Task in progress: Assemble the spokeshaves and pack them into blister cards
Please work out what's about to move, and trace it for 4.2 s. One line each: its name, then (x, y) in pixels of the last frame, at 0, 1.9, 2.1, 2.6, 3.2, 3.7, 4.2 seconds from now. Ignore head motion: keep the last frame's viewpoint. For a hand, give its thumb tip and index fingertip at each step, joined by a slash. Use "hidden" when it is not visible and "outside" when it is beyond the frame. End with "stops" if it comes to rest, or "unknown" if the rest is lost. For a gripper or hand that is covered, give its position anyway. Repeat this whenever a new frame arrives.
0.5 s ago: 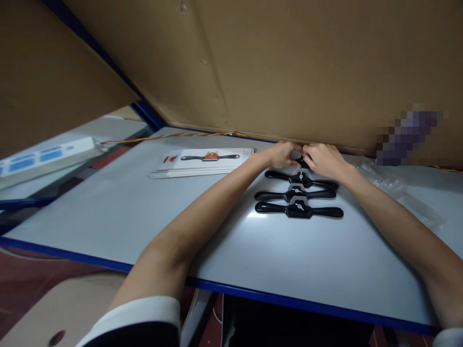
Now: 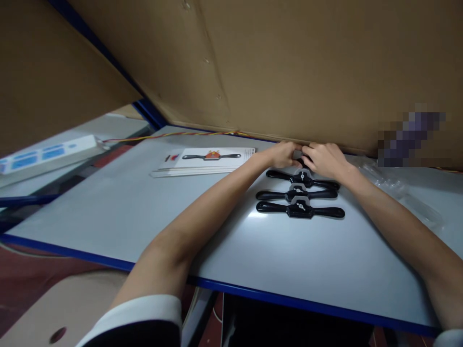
black spokeshave: (300, 160) (307, 163) (308, 163) (310, 156) (301, 135) (307, 156) (306, 159)
clear plastic blister: (401, 193) hidden (397, 187) (314, 149) (303, 132) (307, 157) (306, 159)
printed backing card: (211, 155) (211, 155) (211, 155) (211, 155) (211, 155) (210, 155) (213, 142)
left hand: (299, 167)/(301, 159) (289, 166)/(288, 155) (293, 162)/(290, 160) (297, 156)/(301, 155) (295, 126)/(286, 125) (243, 151)/(235, 148) (248, 132)/(238, 126)

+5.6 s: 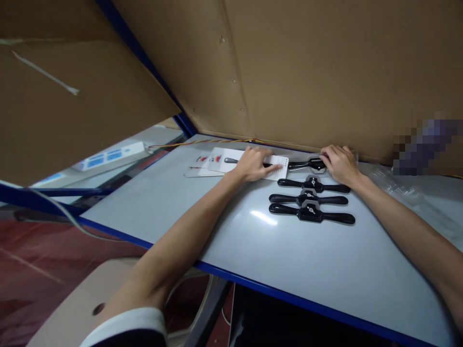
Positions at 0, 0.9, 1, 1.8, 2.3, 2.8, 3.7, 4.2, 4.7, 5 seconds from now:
black spokeshave: (315, 164) (313, 163) (313, 164) (310, 164) (315, 163) (322, 159) (315, 156) (311, 154) stops
clear plastic blister: (315, 164) (313, 163) (313, 164) (310, 164) (315, 163) (322, 160) (315, 157) (311, 155) stops
printed backing card: (248, 163) (236, 152) (234, 151) (256, 162) (259, 158) (278, 153) (312, 153) (310, 158) stops
left hand: (280, 164)/(273, 159) (273, 159)/(261, 151) (273, 159)/(261, 151) (292, 161)/(280, 155) (254, 143)/(241, 135) (266, 149)/(252, 134) (259, 147)/(253, 139) (265, 154)/(264, 151) (287, 185)/(287, 184) (285, 179)/(289, 179)
right hand: (321, 155)/(318, 156) (320, 156)/(317, 157) (319, 156)/(317, 156) (317, 159)/(315, 156) (330, 166)/(330, 167) (329, 153)/(328, 156) (331, 157)/(323, 156) (332, 156)/(333, 155) unknown

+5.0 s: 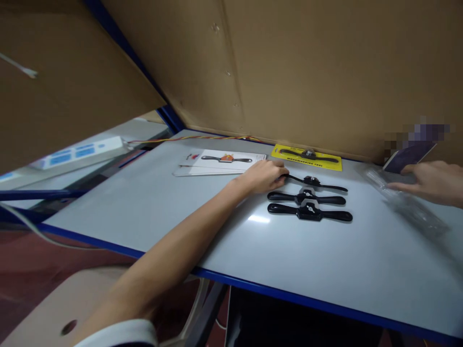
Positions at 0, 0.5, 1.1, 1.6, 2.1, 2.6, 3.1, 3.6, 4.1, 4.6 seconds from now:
black spokeshave: (312, 182) (314, 181) (308, 174) (317, 170) (315, 171) (317, 176) (318, 173) (311, 174) (314, 181) (327, 179)
clear plastic blister: (404, 200) (345, 165) (311, 168) (317, 171) (314, 171) (317, 176) (317, 174) (312, 175) (317, 182) (330, 182)
printed backing card: (226, 160) (226, 160) (226, 160) (226, 160) (227, 158) (246, 161) (250, 167) (260, 168) (275, 174) (295, 164)
left hand: (282, 179)/(285, 179) (288, 178)/(289, 176) (285, 163)/(283, 163) (257, 133)/(254, 143) (253, 152)/(245, 150) (277, 160)/(264, 155) (278, 163)/(263, 163) (295, 168)/(279, 164) (298, 162)/(297, 161) unknown
right hand: (387, 186)/(399, 183) (349, 176)/(347, 162) (314, 168)/(311, 165) (315, 181)/(323, 178) (312, 174)/(326, 177) (318, 167)/(313, 171) (321, 162)/(317, 167) (315, 164)/(311, 168) (301, 172)/(308, 170) (316, 173)/(323, 165)

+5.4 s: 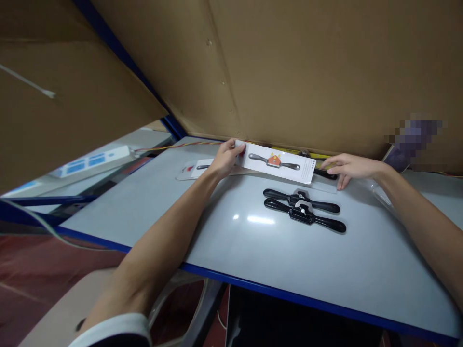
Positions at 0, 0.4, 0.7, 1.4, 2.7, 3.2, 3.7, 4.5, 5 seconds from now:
black spokeshave: (319, 173) (324, 179) hidden hidden (303, 165) stops
black spokeshave: (300, 200) (300, 200) (300, 200) (300, 200) (300, 200) (299, 199) (304, 193) (307, 174) (314, 182)
clear plastic blister: (320, 178) (324, 182) hidden hidden (302, 166) stops
clear plastic blister: hidden hidden hidden hidden hidden (392, 198) (376, 174) (306, 174) (312, 179)
printed backing card: (274, 162) (281, 166) (288, 165) (294, 166) (297, 170) (294, 163) stops
printed backing card: (203, 169) (203, 169) (203, 169) (203, 169) (203, 169) (203, 169) (203, 169) (203, 169) (223, 165)
left hand: (250, 144)/(242, 147) (255, 145)/(249, 150) (260, 145)/(253, 148) (265, 156)/(262, 147) (263, 159)/(259, 154) (276, 196)/(277, 194) (284, 182)/(287, 184) (265, 140)/(257, 135) (252, 156)/(245, 156)
right hand: (323, 175)/(317, 170) (316, 176)/(306, 173) (311, 177)/(311, 177) (319, 177)/(313, 173) (330, 175)/(329, 172) (387, 172)/(403, 168) (379, 174)/(380, 168) (310, 184)/(315, 192) (319, 176)/(314, 179)

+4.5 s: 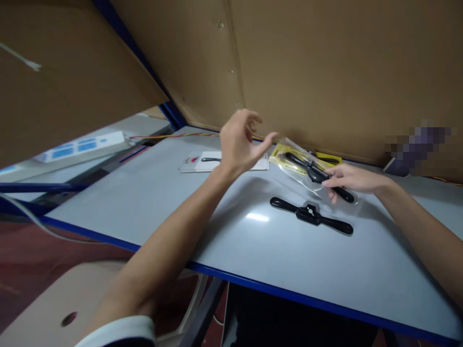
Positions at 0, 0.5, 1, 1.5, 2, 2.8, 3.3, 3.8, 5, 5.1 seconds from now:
black spokeshave: (316, 174) (320, 182) (321, 179) (322, 180) (320, 181) (314, 184) (321, 187) (341, 195) hidden hidden
clear plastic blister: (316, 174) (319, 180) (320, 178) (320, 179) (319, 180) (314, 186) (321, 189) (341, 197) (308, 182) (307, 183)
printed backing card: (221, 161) (227, 161) (225, 150) (242, 160) (245, 160) (266, 171) (276, 172) (294, 175) (303, 179) (303, 181)
left hand: (274, 136)/(264, 131) (256, 153)/(248, 152) (254, 140)/(248, 140) (279, 157)/(267, 158) (281, 162)/(268, 163) (301, 172)/(287, 169) (303, 165)/(292, 162) (269, 145)/(262, 150) unknown
right hand: (318, 184)/(321, 193) (324, 177)/(319, 179) (325, 171)/(323, 174) (326, 171)/(321, 175) (326, 171)/(323, 175) (317, 174)/(314, 176) (308, 181)/(318, 184) (325, 191)/(319, 190) (326, 182)/(315, 183) (323, 187)/(314, 184)

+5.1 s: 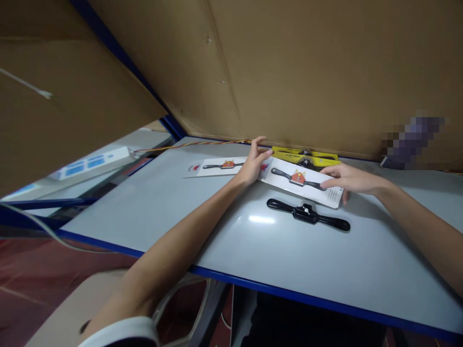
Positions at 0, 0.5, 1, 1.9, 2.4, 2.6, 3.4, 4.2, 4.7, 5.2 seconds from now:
black spokeshave: (305, 214) (305, 214) (305, 214) (305, 214) (307, 213) (308, 204) (320, 192) (323, 195) (325, 196) (325, 199)
clear plastic blister: (304, 182) (307, 171) (309, 151) (309, 156) stops
clear plastic blister: hidden hidden hidden (348, 188) (308, 211) (309, 204) (324, 193) (327, 199) (328, 201) (329, 204)
printed backing card: (300, 180) (304, 170) (308, 154) (308, 158) stops
printed backing card: (222, 167) (222, 167) (224, 163) (214, 168) (225, 167) (219, 163) (241, 164) (247, 169) (242, 177) (265, 186)
left hand: (268, 150)/(268, 144) (248, 144)/(247, 148) (248, 150)/(244, 152) (268, 163)/(262, 167) (249, 154)/(249, 156) (242, 146)/(242, 152) (269, 158)/(263, 161) (276, 167)/(266, 169) (277, 174)/(261, 181) (296, 182)/(286, 185)
right hand: (320, 185)/(311, 183) (327, 171)/(315, 167) (331, 162)/(328, 159) (346, 206)/(352, 187) (334, 217)/(309, 204) (330, 209)/(310, 199) (325, 207)/(312, 184) (325, 193)/(313, 187) (325, 192)/(314, 188) (322, 192)/(314, 192)

